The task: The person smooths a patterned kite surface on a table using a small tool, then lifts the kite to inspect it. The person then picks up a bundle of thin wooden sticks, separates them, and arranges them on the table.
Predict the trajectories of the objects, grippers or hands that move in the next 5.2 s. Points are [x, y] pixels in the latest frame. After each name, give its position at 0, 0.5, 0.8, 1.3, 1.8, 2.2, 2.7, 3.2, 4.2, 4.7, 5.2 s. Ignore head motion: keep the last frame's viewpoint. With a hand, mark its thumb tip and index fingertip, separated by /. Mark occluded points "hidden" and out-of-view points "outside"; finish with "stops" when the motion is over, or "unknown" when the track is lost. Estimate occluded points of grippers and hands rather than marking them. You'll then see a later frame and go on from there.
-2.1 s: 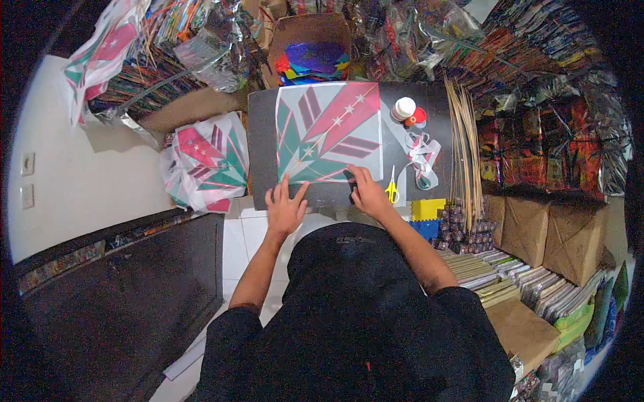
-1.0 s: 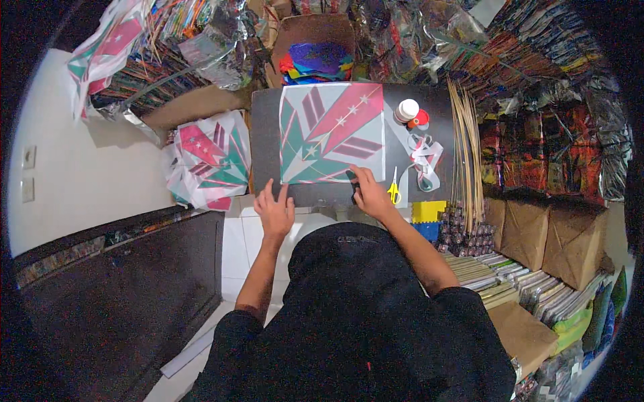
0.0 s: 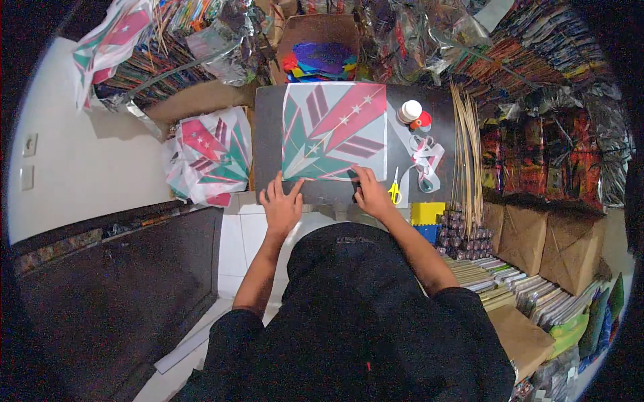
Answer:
left hand: [299, 196]/[300, 180] [286, 197]/[282, 181] [303, 200]/[299, 182] [294, 198]/[286, 181] [281, 182]/[280, 181] [278, 177]/[275, 175] [299, 197]/[297, 183] [294, 194]/[285, 179] [299, 179]/[282, 177] [311, 180]/[283, 179] [324, 181]/[281, 179]

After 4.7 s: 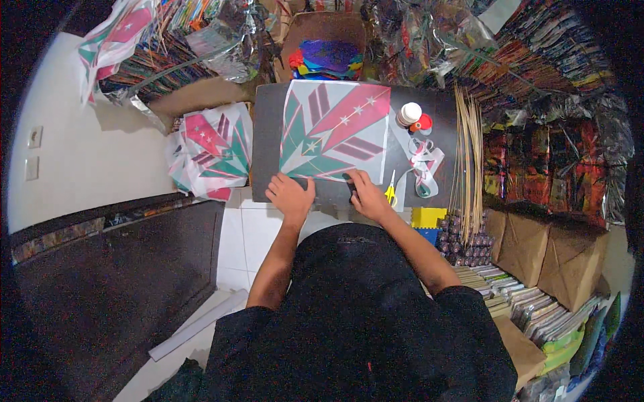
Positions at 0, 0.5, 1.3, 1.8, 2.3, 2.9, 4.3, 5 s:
left hand: [309, 179]/[281, 177] [322, 180]/[279, 176] [329, 180]/[314, 173] [333, 181]/[317, 175] [338, 183]/[318, 175] [340, 181]/[317, 173] [343, 192]/[348, 183] [339, 195]/[344, 183]
right hand: [354, 196]/[349, 171] [355, 195]/[347, 173] [354, 199]/[347, 176] [354, 198]/[347, 175] [354, 199]/[346, 175] [356, 195]/[348, 175] [382, 179]/[386, 157] [415, 129]/[429, 120]

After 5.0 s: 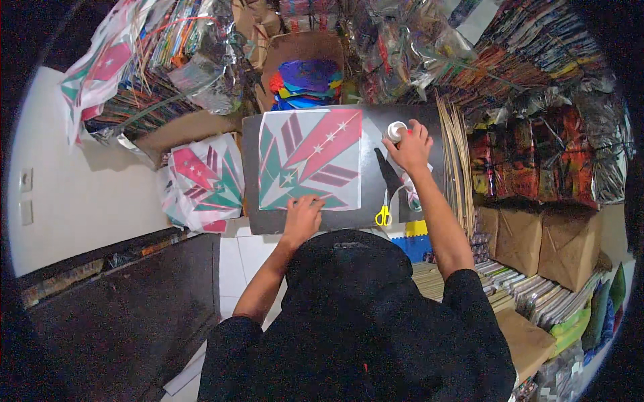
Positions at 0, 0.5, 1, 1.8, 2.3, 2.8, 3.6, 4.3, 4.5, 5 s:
right hand: [386, 142]/[400, 130] [374, 171]/[372, 161] [344, 219]/[341, 203] [340, 219]/[338, 205] [367, 214]/[367, 200] [347, 215]/[345, 201] [345, 216]/[342, 204] [361, 213]/[360, 203] [361, 212]/[361, 199] [358, 216]/[357, 206]

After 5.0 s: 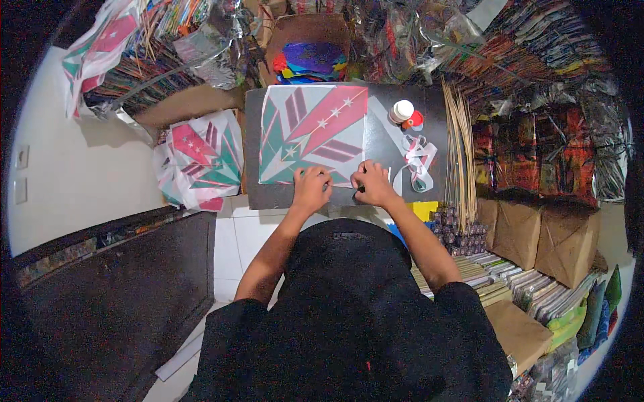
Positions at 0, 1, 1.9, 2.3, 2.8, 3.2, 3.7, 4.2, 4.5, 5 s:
right hand: [359, 196]/[358, 186] [341, 191]/[334, 165] [358, 193]/[351, 168] [357, 195]/[349, 171] [362, 193]/[357, 168] [365, 193]/[361, 170] [364, 195]/[359, 174] [366, 198]/[364, 172] [354, 196]/[352, 167] [334, 195]/[328, 161]

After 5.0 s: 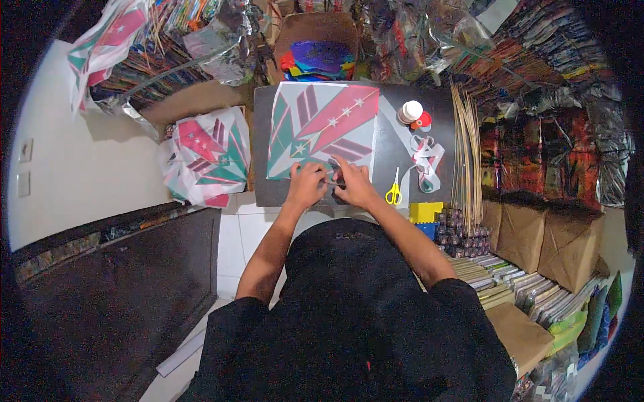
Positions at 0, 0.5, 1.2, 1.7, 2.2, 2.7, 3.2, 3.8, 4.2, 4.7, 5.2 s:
left hand: [324, 186]/[324, 180] [327, 184]/[325, 180] [326, 184]/[325, 178] [328, 188]/[329, 176] [328, 188]/[329, 175] [328, 188]/[330, 175] [328, 189]/[330, 176] [336, 190]/[335, 174] [359, 194]/[364, 177] [362, 192]/[365, 177] [362, 188]/[364, 176]
right hand: [338, 191]/[334, 157] [333, 188]/[329, 158] [345, 188]/[341, 161] [374, 192]/[375, 164] [373, 190]/[373, 165] [374, 191]/[374, 164] [374, 188]/[374, 163] [377, 185]/[379, 161] [374, 185]/[378, 162] [375, 185]/[380, 162] [375, 187]/[383, 161]

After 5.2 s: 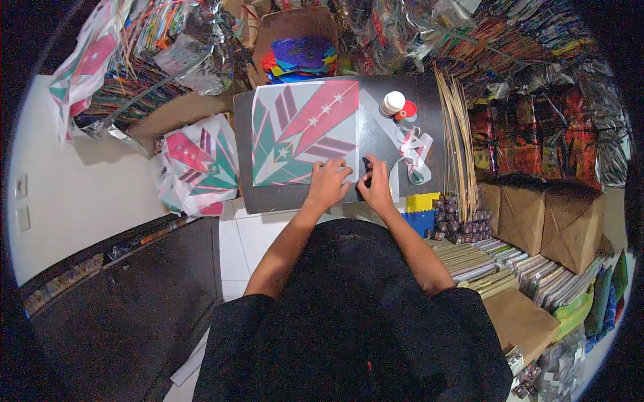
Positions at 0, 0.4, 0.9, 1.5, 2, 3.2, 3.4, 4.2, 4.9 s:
left hand: [348, 184]/[350, 172] [348, 183]/[350, 172] [349, 182]/[349, 172] [348, 182]/[349, 172] [323, 189]/[323, 175] [331, 184]/[326, 173] [331, 184]/[326, 174] [319, 187]/[318, 177] [323, 182]/[320, 175]
right hand: [362, 181]/[368, 155] [362, 182]/[369, 155] [362, 179]/[372, 151] [361, 182]/[363, 155] [359, 184]/[359, 158] [345, 183]/[346, 152] [349, 183]/[347, 153] [348, 190]/[341, 163] [340, 193]/[329, 165]

